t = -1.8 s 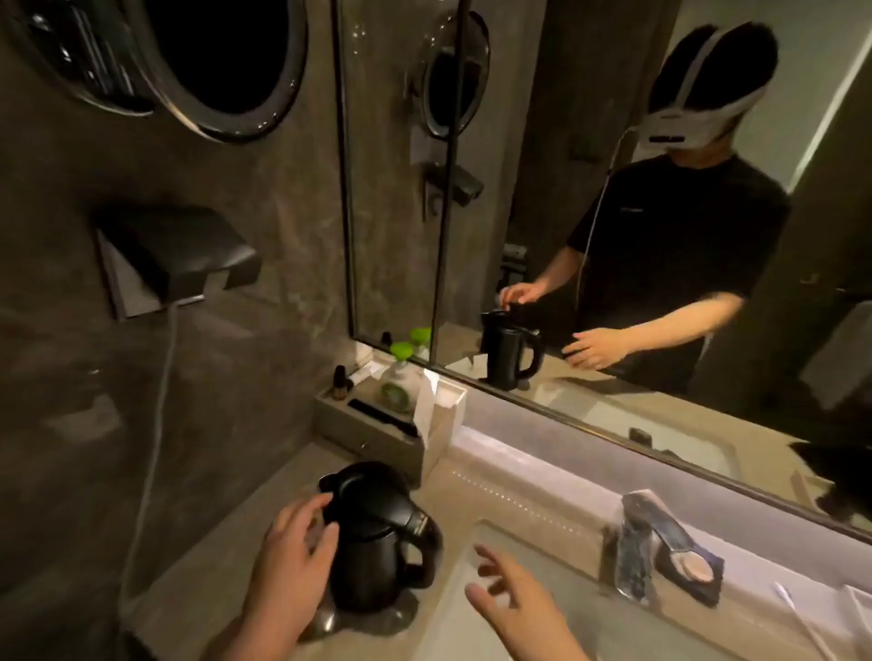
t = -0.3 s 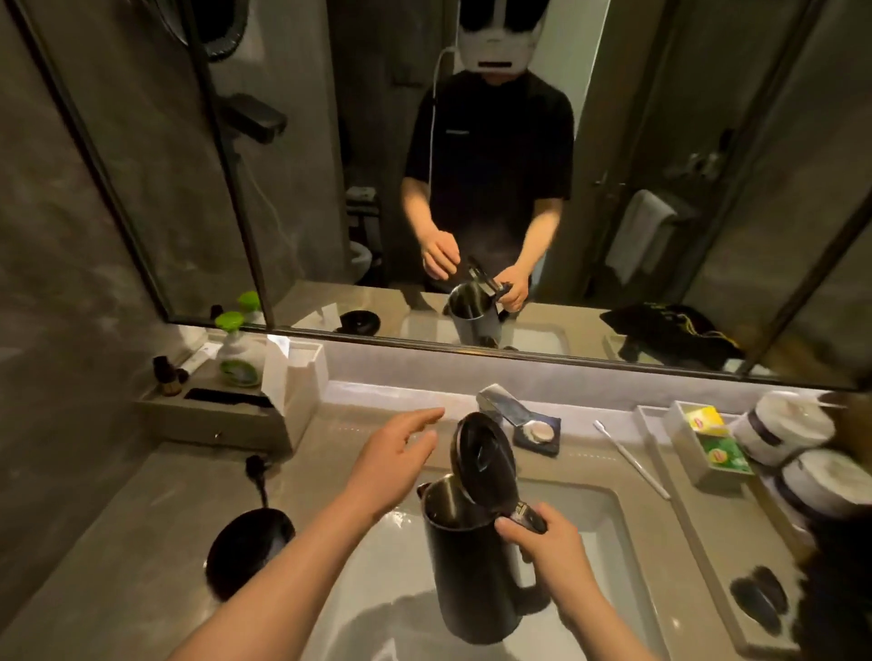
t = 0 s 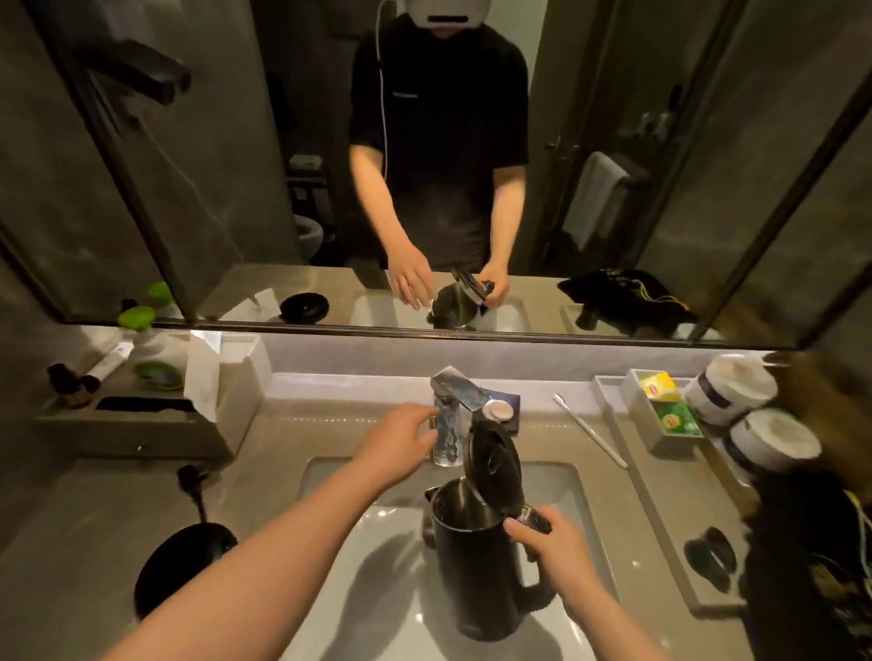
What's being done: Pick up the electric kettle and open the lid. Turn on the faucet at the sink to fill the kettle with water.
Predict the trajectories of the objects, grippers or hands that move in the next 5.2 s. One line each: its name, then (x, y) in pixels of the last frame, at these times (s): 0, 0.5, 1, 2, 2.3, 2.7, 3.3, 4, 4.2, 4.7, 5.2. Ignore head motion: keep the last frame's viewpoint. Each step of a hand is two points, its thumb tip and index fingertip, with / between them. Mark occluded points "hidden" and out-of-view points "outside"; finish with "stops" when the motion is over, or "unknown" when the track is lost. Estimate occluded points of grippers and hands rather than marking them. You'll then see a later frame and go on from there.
black electric kettle: (480, 556) (467, 517) (460, 506) (461, 511) stops
left hand: (435, 428)/(441, 407) (474, 409)/(476, 387) (475, 390)/(468, 388) (455, 407)/(468, 386) (450, 411)/(461, 377) (447, 414)/(461, 376) (447, 412)/(460, 375) (443, 411)/(459, 377) (443, 413)/(460, 377) stops
right hand: (504, 526)/(511, 529) (501, 502)/(509, 512) (492, 489)/(497, 499) (494, 492)/(499, 496) (492, 491)/(496, 496) (491, 495)/(497, 499) stops

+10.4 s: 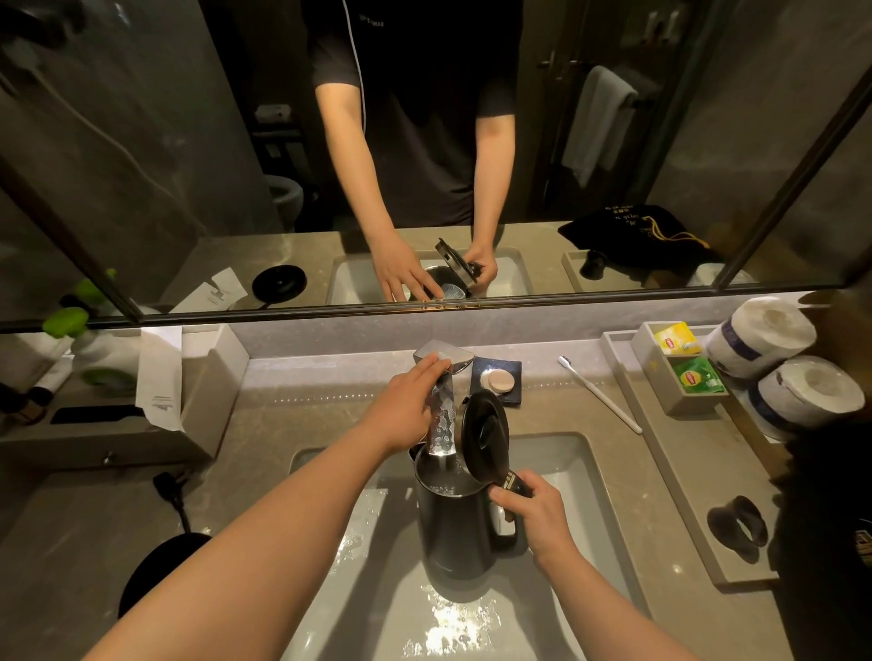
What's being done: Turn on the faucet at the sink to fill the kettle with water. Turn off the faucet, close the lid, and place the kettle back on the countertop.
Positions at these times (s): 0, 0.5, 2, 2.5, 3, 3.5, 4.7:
black electric kettle: (458, 510) (458, 509) (455, 506) (454, 509) (473, 530) (452, 555) (128, 611)
left hand: (428, 405)/(446, 355) (433, 402)/(446, 355) (423, 394)/(445, 354) (414, 405)/(458, 370) (477, 445)/(480, 403) (393, 473)/(407, 451) (22, 594)/(35, 562)
right hand: (489, 494)/(500, 499) (490, 491)/(499, 493) (486, 491)/(496, 491) (486, 498)/(496, 497) (508, 523)/(523, 521) (501, 540)/(516, 529) (182, 565)/(220, 536)

